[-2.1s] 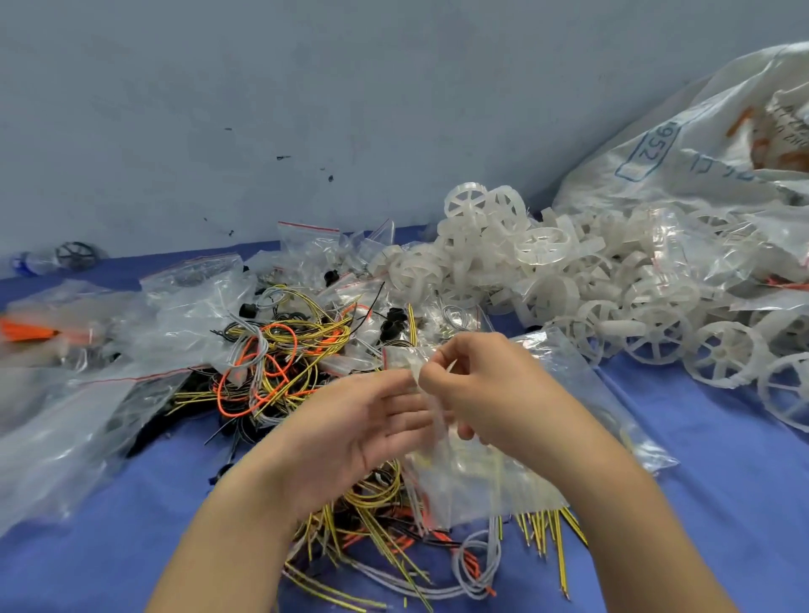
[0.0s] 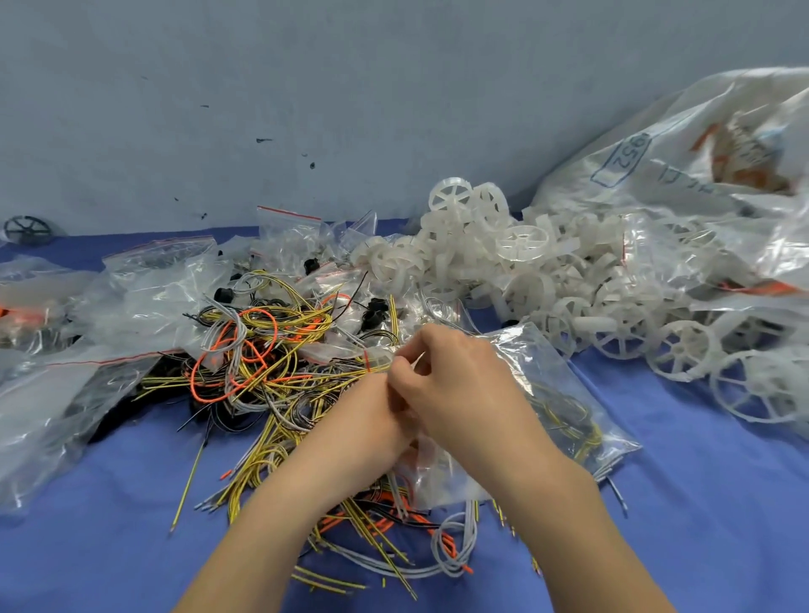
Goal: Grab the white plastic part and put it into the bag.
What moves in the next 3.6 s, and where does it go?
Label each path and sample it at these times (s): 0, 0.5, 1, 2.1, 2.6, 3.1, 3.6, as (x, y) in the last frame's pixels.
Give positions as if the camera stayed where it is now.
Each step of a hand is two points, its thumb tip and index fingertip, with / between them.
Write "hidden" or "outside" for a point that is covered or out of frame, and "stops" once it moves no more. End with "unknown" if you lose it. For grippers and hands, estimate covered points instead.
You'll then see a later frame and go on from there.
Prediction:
clear zip bag with red stripe: (518, 423) (512, 420) (510, 421) (488, 428) stops
white plastic spoked wheel: hidden hidden hidden (573, 320) (589, 308) (457, 285) (375, 318)
right hand: (392, 358)/(392, 364) (395, 360)/(398, 372) (396, 354)/(397, 361) (560, 323)/(547, 332) (606, 294)/(594, 290) (482, 252)/(465, 244) (399, 281)/(396, 290)

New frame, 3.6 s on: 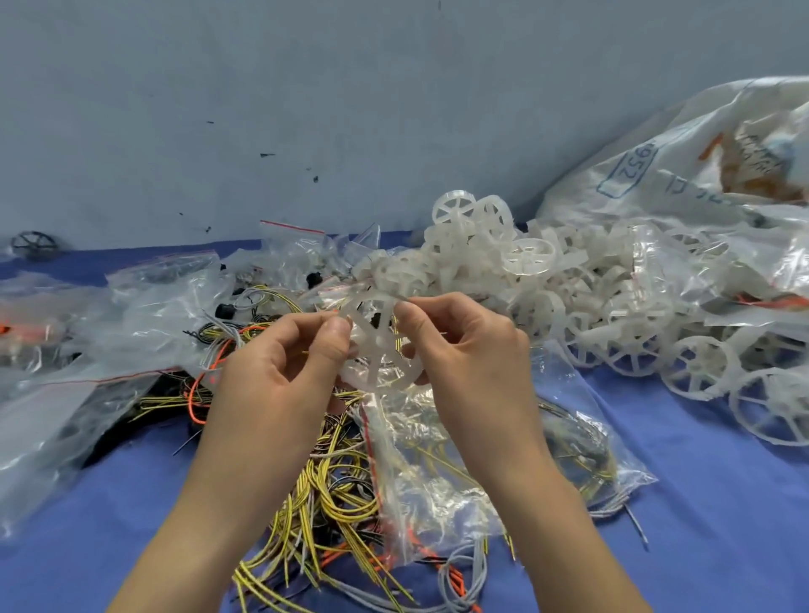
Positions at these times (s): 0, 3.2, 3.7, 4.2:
clear zip bag with red stripe: (499, 455) (480, 428) (488, 429) (455, 444)
coiled black cable: (575, 445) (563, 431) (560, 429) hidden
right hand: (401, 302)/(398, 310) (366, 393)/(376, 410) (364, 402)/(373, 413) (473, 320)/(465, 335)

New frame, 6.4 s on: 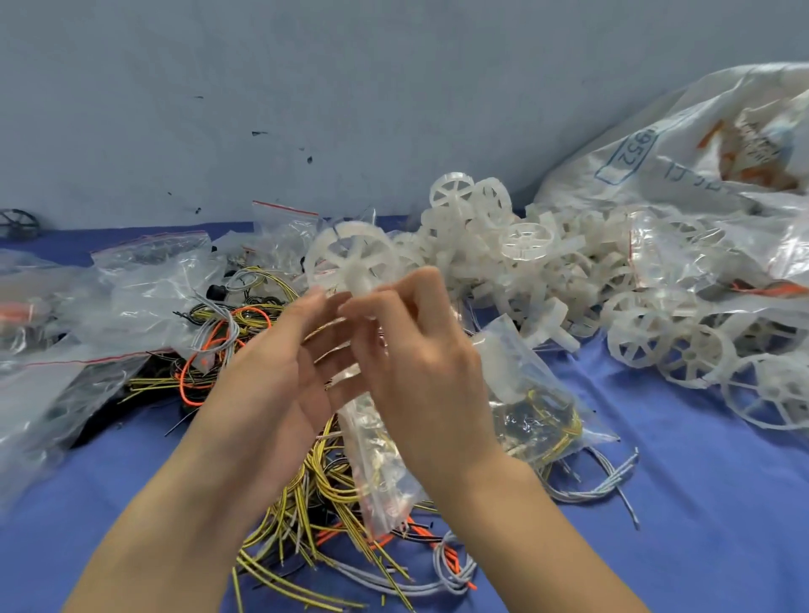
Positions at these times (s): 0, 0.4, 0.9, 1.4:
white plastic spoked wheel: (354, 265) (265, 313) (272, 379) (284, 379)
left hand: (330, 289)/(375, 293) (250, 302)/(267, 333) (262, 356)/(273, 379) (269, 366)/(285, 381)
right hand: (364, 316)/(354, 308) (344, 370)/(304, 376) (386, 405)/(295, 399) (369, 394)/(351, 416)

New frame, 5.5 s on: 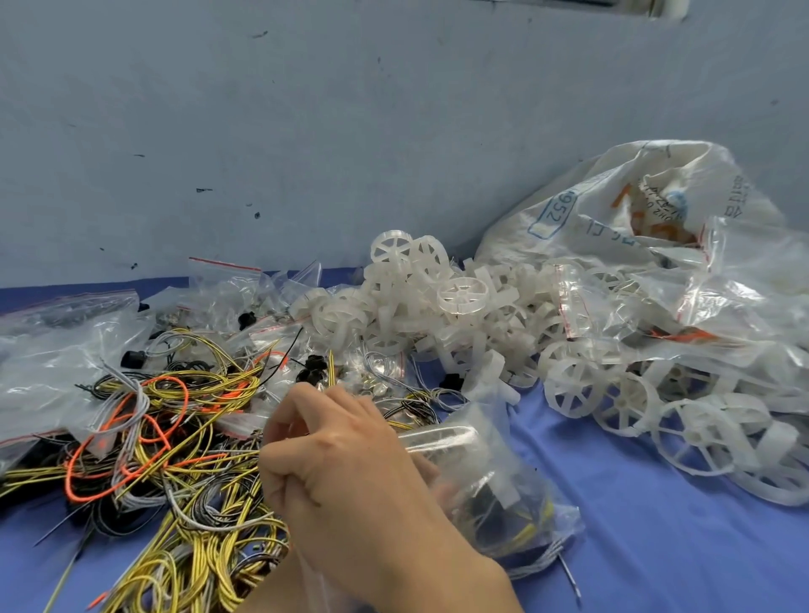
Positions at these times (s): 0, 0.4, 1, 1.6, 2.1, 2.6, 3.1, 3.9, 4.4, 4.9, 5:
coiled black cable: (493, 516) (484, 518) hidden hidden hidden (531, 494) (536, 500) hidden hidden hidden hidden
white plastic spoked wheel: (487, 455) (479, 438) (478, 442) (479, 437) (489, 435) (494, 437) (494, 436) (494, 436) (494, 436) hidden hidden
small zip bag of metal hardware: (276, 344) (276, 344) (276, 344) (276, 344) (289, 348) (288, 346) (302, 261) (261, 350) (132, 412) (170, 426) (160, 426)
right hand: (284, 466)/(269, 504) (302, 476)/(286, 511) (349, 435)/(330, 462) (347, 431)/(328, 448) (363, 426)/(346, 445) (369, 427)/(367, 452) (366, 356)/(369, 320) (324, 354)/(312, 338) (248, 390)/(239, 378) (319, 369)/(304, 327) (341, 372)/(308, 349)

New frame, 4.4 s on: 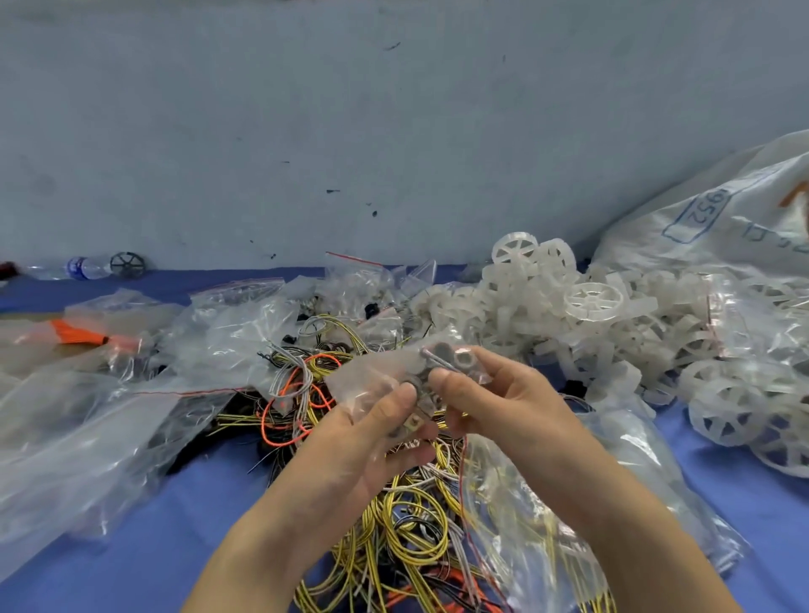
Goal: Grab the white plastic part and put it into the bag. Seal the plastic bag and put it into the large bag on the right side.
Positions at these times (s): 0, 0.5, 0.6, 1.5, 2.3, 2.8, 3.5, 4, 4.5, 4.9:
clear zip bag with red stripe: (588, 506) (588, 506) (588, 506) (596, 479) (557, 483) (565, 468) (575, 416) (525, 428) (462, 366) (455, 361)
coiled black cable: hidden hidden hidden hidden hidden hidden hidden hidden (491, 474) (504, 463)
white plastic spoked wheel: (632, 449) hidden hidden hidden (606, 455) (618, 458) hidden hidden hidden hidden
small zip bag of metal hardware: (407, 386) (401, 399) (391, 398) (455, 489) (453, 442) hidden hidden (623, 448) (513, 444) (469, 420)
left hand: (418, 388)/(433, 374) (385, 378)/(416, 364) (376, 380)/(406, 371) (509, 441)/(528, 440) (515, 477)/(531, 481) unknown
right hand: (430, 376)/(418, 365) (480, 364)/(469, 325) (497, 369)/(473, 345) (505, 417)/(492, 442) (463, 429)/(448, 433) (449, 412)/(435, 424) (604, 329)/(647, 314) (624, 271)/(573, 271) (467, 410)/(453, 391) (481, 401)/(465, 408)

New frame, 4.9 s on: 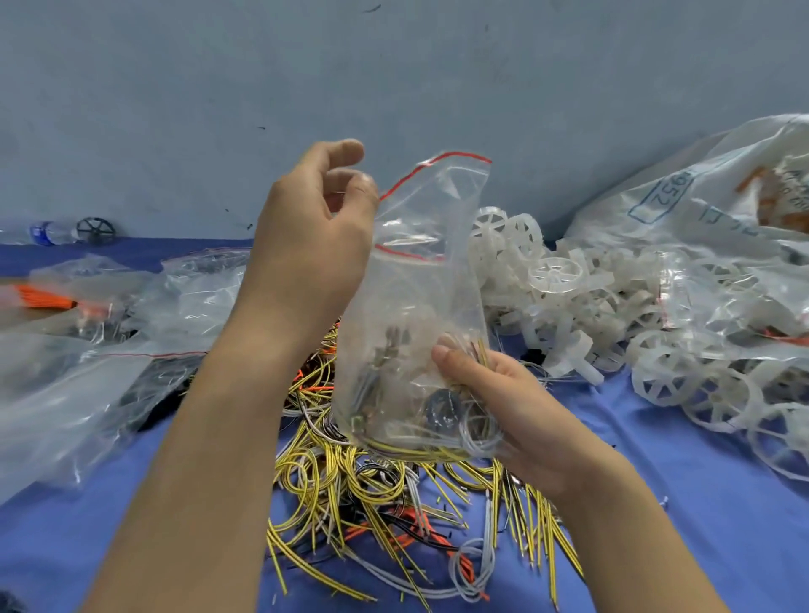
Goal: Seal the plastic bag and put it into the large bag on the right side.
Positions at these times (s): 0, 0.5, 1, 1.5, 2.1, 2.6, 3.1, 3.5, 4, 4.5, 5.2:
clear zip bag with red stripe: (415, 322) (445, 325) (425, 334) (444, 362) (460, 355) (463, 368) (453, 412) (454, 423) stops
coiled black cable: (453, 412) (477, 409) (463, 413) hidden hidden (513, 486) (498, 511) stops
white plastic spoked wheel: hidden hidden hidden hidden hidden (478, 408) (461, 431) stops
small zip bag of metal hardware: (392, 348) (419, 364) (405, 367) (425, 394) (443, 381) (409, 400) (409, 441) (404, 471) stops
left hand: (361, 167)/(363, 141) (425, 304)/(417, 348) (381, 303)/(380, 362) (404, 332)/(378, 390) (418, 347)/(428, 260) (347, 208)/(342, 231) (403, 258)/(402, 233) (488, 271)/(482, 274) (452, 262)/(455, 282) (491, 272)/(477, 283) (489, 261)/(474, 281)
right hand: (433, 356)/(420, 364) (480, 354)/(442, 350) (473, 309)/(450, 313) (516, 253)/(490, 268) (530, 236)/(500, 246) (567, 208)/(528, 231) (517, 267)/(498, 285) (501, 273)/(485, 290) (500, 273)/(482, 289) (513, 263)/(490, 297) (488, 275)/(473, 279)

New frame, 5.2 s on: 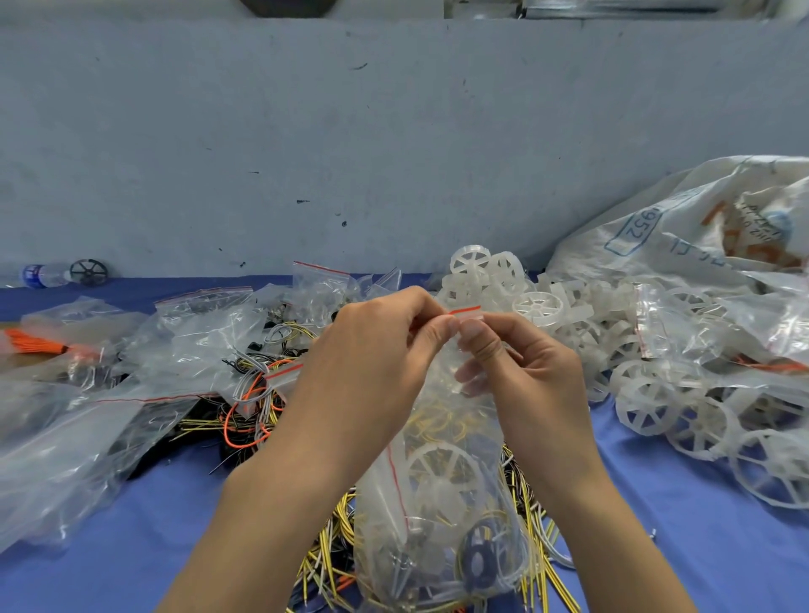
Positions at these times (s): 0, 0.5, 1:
left hand: (466, 311)/(454, 328) (456, 317)/(449, 337) (442, 318)/(433, 345)

